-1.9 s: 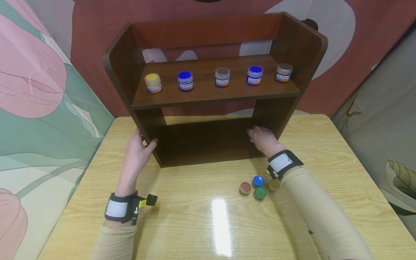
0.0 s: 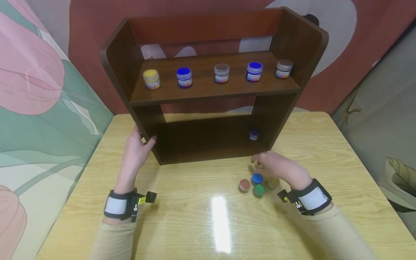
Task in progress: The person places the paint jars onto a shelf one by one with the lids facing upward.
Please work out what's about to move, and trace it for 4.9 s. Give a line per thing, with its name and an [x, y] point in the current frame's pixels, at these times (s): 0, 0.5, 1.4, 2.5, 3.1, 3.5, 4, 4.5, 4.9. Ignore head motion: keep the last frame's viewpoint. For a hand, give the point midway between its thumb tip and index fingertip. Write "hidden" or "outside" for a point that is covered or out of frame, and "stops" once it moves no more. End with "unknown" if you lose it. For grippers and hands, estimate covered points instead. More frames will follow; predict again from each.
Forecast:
small blue paint jar: [257, 180] [257, 180] [256, 172] [254, 159] [255, 158] [255, 162] [255, 165] stops
right hand: [255, 168] [251, 177] [255, 174] [253, 159] [255, 160] [253, 162] [255, 165] stops

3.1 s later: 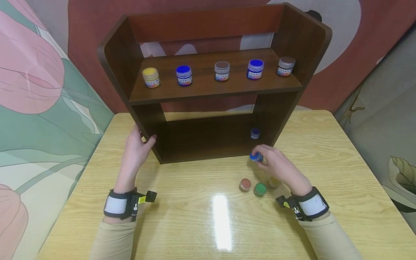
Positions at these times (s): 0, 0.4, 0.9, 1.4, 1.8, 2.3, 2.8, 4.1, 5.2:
small blue paint jar: [256, 157] [256, 161] stops
right hand: [256, 159] [254, 161] [256, 164] [255, 165] [254, 166] [256, 168] [255, 167] [253, 161] [253, 165]

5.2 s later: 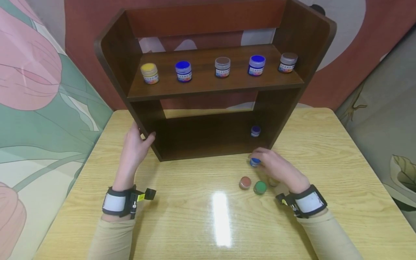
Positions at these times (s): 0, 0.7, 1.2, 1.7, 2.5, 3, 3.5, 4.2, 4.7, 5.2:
small blue paint jar: [255, 162] [254, 160] [254, 158] [252, 150] [245, 139] [241, 135] [237, 133] stops
right hand: [254, 163] [254, 161] [253, 159] [250, 151] [244, 138] [241, 134] [236, 132] stops

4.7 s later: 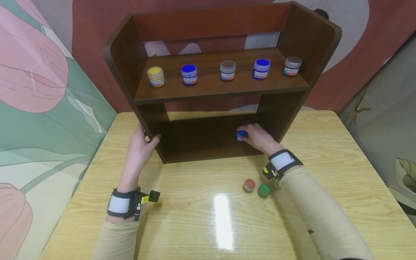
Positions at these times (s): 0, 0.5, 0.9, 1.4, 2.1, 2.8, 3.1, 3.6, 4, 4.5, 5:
small red-brown paint jar: [249, 186] [249, 186] [249, 186] [249, 186] [249, 186] [249, 186] [249, 186] [249, 186] [249, 186] [249, 185] [248, 175]

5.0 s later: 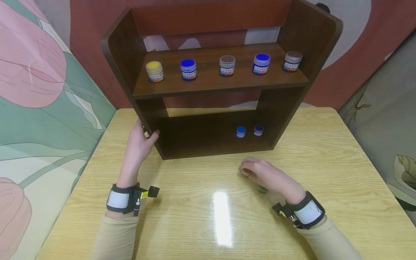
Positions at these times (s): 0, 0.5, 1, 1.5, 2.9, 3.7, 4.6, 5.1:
small red-brown paint jar: [247, 172] [248, 168] [249, 168] [249, 166] [249, 167] [249, 165] stops
right hand: [244, 175] [247, 170] [246, 170] [247, 166] [248, 169] [247, 165] stops

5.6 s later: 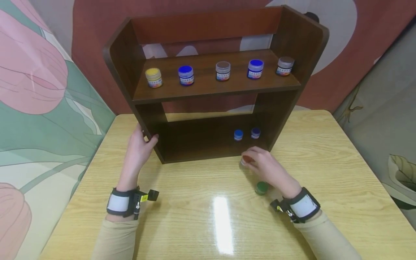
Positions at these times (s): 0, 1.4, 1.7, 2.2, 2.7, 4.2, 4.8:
small red-brown paint jar: [247, 160] [234, 142] [231, 140] [227, 136] [223, 137] [218, 137] [217, 138]
right hand: [244, 160] [233, 141] [230, 140] [225, 137] [222, 137] [217, 137] [216, 138]

